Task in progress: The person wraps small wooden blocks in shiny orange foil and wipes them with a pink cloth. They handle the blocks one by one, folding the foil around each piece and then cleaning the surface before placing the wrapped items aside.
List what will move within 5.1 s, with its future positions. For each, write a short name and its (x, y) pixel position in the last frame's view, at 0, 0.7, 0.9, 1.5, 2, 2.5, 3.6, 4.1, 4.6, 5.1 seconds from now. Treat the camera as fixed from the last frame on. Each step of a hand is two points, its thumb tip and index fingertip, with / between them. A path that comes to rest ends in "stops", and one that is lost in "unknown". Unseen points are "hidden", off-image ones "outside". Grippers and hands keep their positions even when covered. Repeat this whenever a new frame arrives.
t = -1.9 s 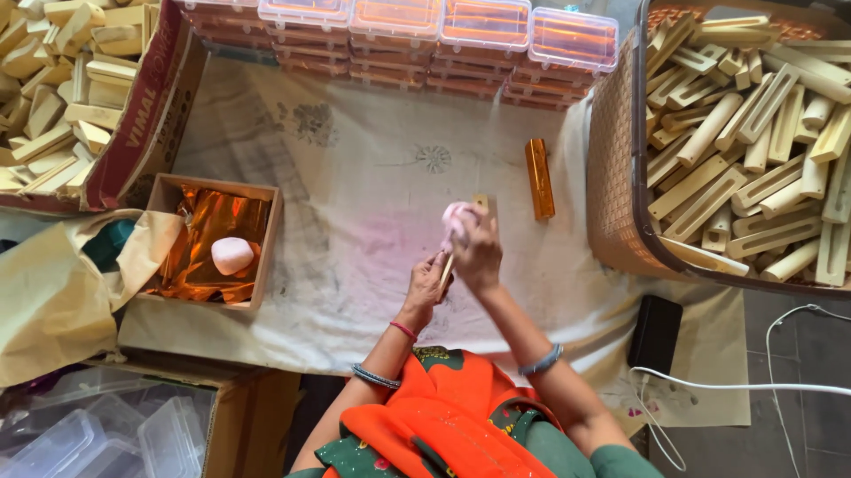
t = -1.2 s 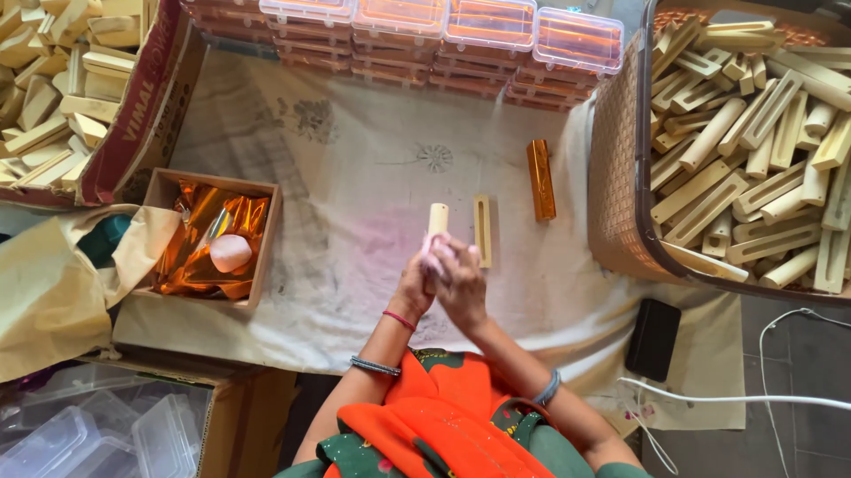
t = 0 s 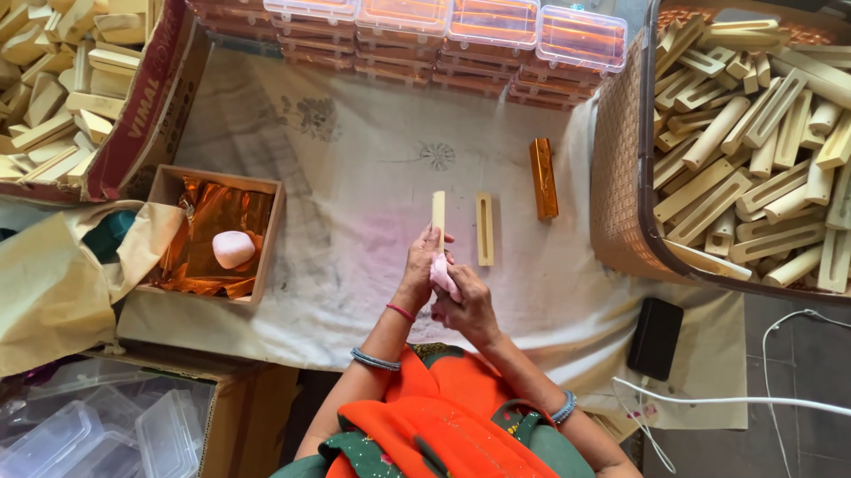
slotted wooden block: (437, 234) (441, 257) (443, 256) (432, 240) (447, 258) (423, 240) (412, 230) stops
slotted wooden block: (485, 228) (485, 228) (485, 228) (485, 228) (485, 228) (485, 228) (459, 251) (466, 248) (465, 228) (472, 226)
pink cloth: (443, 278) (447, 266) (479, 231) (441, 282) (450, 210) (461, 273) (483, 238) (476, 240) (442, 278) (440, 258)
left hand: (433, 228)/(448, 235) (436, 240)/(450, 249) (442, 241)/(454, 256) (421, 230)/(440, 237) (436, 237)/(455, 243) (419, 228)/(427, 227) (440, 248)/(454, 256) (446, 246)/(462, 248) (437, 238)/(449, 230) (420, 228)/(447, 247)
right hand: (441, 290)/(444, 263) (452, 275)/(447, 256) (469, 244)/(460, 229) (446, 282)/(443, 266) (447, 216)/(463, 192) (474, 277)/(469, 266) (497, 225)/(500, 215) (475, 252)/(477, 234) (448, 288)/(438, 270) (436, 282)/(436, 247)

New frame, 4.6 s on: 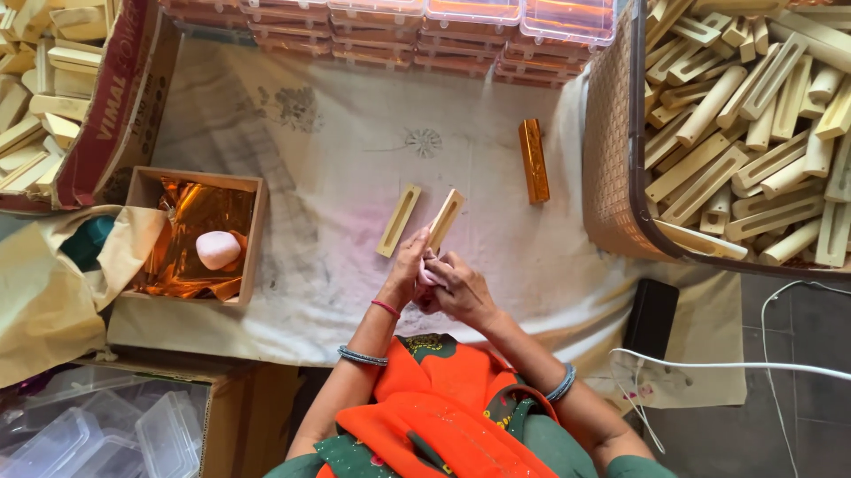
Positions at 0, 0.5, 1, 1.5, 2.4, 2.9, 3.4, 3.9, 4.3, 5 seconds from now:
slotted wooden block: (439, 228) (440, 228) (438, 230) (438, 242) (450, 258) (456, 241) (453, 244) (436, 269) (419, 239) (447, 270)
pink cloth: (431, 272) (426, 253) (428, 246) (453, 225) (462, 210) (468, 210) (436, 265) (463, 206) (435, 273) (464, 208)
left hand: (425, 230)/(438, 221) (407, 222)/(435, 240) (404, 220)/(444, 231) (418, 227)/(441, 228) (438, 237)/(453, 252) (459, 243)/(468, 255) (405, 232)/(452, 234) (438, 236)/(461, 256) (424, 226)/(432, 219) (449, 241)/(464, 247)
right hand: (438, 282)/(426, 264) (423, 278)/(421, 242) (435, 260)/(432, 232) (459, 237)/(452, 222) (463, 205)/(464, 191) (475, 203)/(471, 205) (430, 285)/(433, 256) (460, 204)/(459, 204) (433, 291)/(439, 258) (465, 210)/(464, 183)

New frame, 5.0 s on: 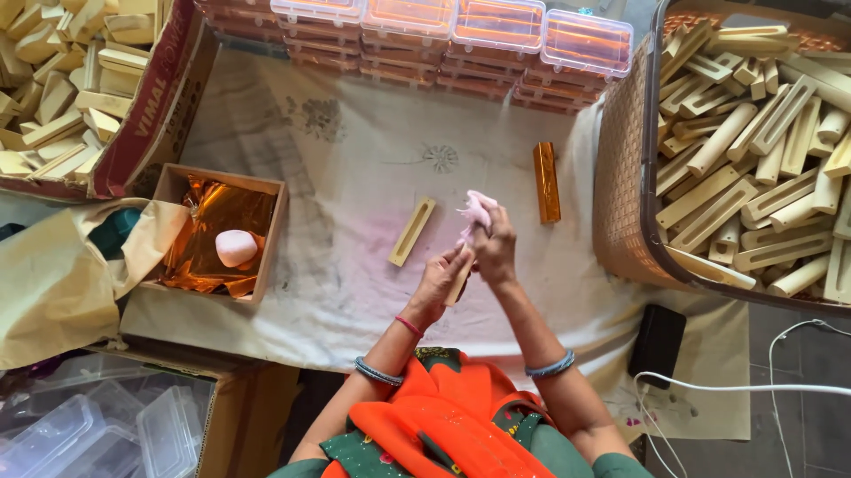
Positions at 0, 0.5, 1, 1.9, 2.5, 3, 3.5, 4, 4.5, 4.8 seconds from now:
slotted wooden block: (463, 268) (457, 243) (453, 236) (457, 231) (457, 259) (455, 241) (428, 228) (450, 266) (455, 299) (433, 266)
pink cloth: (476, 215) (503, 229) (454, 261) (458, 241) (477, 219) (455, 218) (456, 280) (455, 226) (478, 261) (537, 300)
left hand: (459, 247)/(473, 255) (444, 230)/(468, 238) (444, 229)/(460, 234) (431, 226)/(458, 228) (461, 242)/(465, 222) (440, 223)/(460, 222) (423, 224)/(434, 218) (451, 250)/(461, 266) (463, 279)/(470, 285) (431, 256)/(434, 253)
right hand: (477, 217)/(477, 191) (514, 210)/(513, 209) (447, 288)/(446, 264) (447, 261)/(453, 228) (468, 227)/(474, 208) (450, 230)/(450, 213) (467, 289)/(458, 268) (457, 211)/(457, 197) (474, 248)/(473, 251) (509, 284)/(524, 257)

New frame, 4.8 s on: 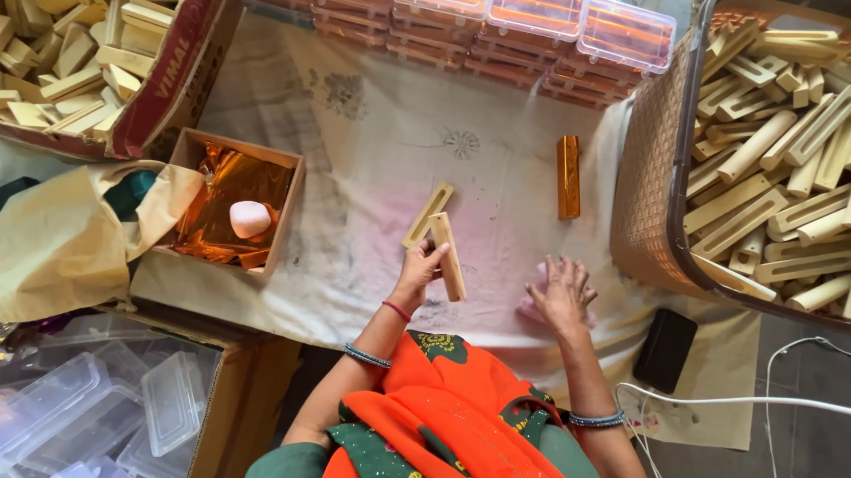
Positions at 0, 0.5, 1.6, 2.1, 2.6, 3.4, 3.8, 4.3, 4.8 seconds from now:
slotted wooden block: (428, 215) (428, 215) (454, 240) (454, 240) (459, 244) (512, 199) stops
slotted wooden block: (448, 256) (510, 266) (457, 239) (457, 238) (462, 242) (514, 197) stops
pink cloth: (548, 300) (584, 284) stops
left hand: (448, 246)/(450, 243) (449, 241)/(424, 219) (428, 245)/(421, 215) (428, 246)/(429, 224) (424, 246)/(427, 223) (422, 250)/(427, 230) (421, 250)/(426, 229) (375, 253)/(378, 244) (229, 232)/(232, 219)
right hand: (524, 281)/(542, 256) (507, 280)/(520, 247) (463, 251)/(462, 230) (463, 255)/(460, 231) (470, 258)/(467, 234) (516, 214)/(522, 191) (522, 229)/(544, 205) (533, 252)/(551, 237) (547, 252)/(554, 244)

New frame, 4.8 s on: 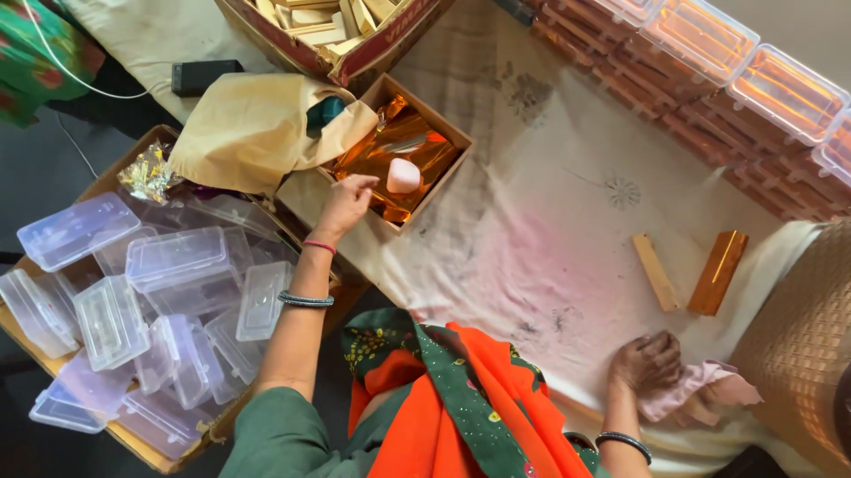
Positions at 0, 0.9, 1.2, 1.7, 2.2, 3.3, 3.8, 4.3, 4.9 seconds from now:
orange and silver foil sheet: (395, 157) (395, 157) (395, 157) (392, 155) (395, 155) (485, 173) (528, 251) (544, 299) (576, 295)
left hand: (369, 188)/(375, 178) (409, 158)/(399, 125) (404, 159)/(401, 144) (407, 160)/(397, 138) (406, 156)/(404, 155) (459, 148)/(470, 144) (521, 218)/(548, 225) (533, 263)/(549, 264) (529, 300)/(529, 297)
right hand: (644, 338)/(656, 334) (645, 348)/(653, 344) (641, 344)/(650, 341) (641, 345)/(652, 341) (642, 346)/(654, 342) (615, 317)/(633, 315) (563, 288)/(557, 265) (563, 306)/(558, 305) (577, 313)/(573, 314)

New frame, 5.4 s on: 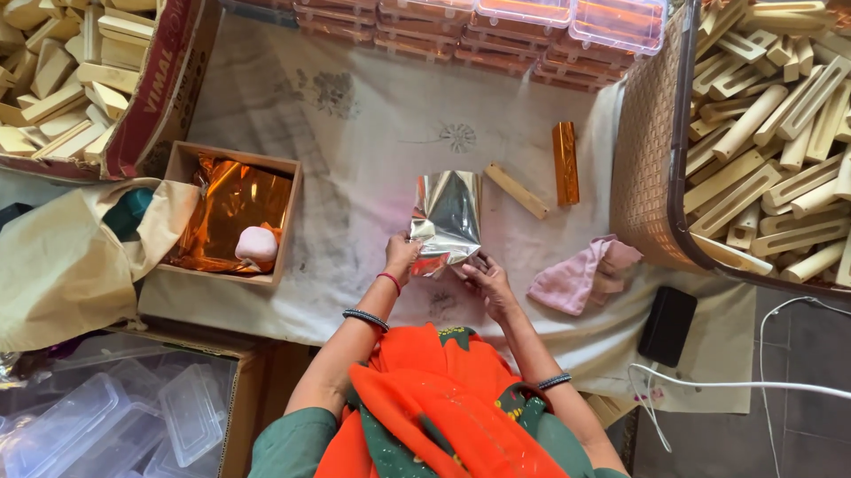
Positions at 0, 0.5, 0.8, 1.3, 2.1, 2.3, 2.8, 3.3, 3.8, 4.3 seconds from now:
orange and silver foil sheet: (447, 222) (450, 228) (461, 229) (486, 232) (474, 231) (475, 227) (467, 228) (465, 223) (462, 231) (473, 221)
left hand: (421, 242)/(421, 238) (420, 241)/(418, 235) (416, 217)/(409, 202) (442, 233)/(436, 212) (460, 252)/(458, 247) (447, 253)/(448, 250) (429, 268)/(431, 271) (425, 270)/(424, 275) (425, 269)/(423, 276) (472, 235)/(480, 228)
right hand: (468, 264)/(470, 252) (477, 260)/(473, 264) (479, 264)/(476, 269) (479, 263)/(475, 268) (482, 263)/(478, 269) (488, 264)/(485, 270) (486, 267)/(499, 247) (464, 255)/(461, 243) (468, 288)/(466, 280) (463, 294)/(464, 278)

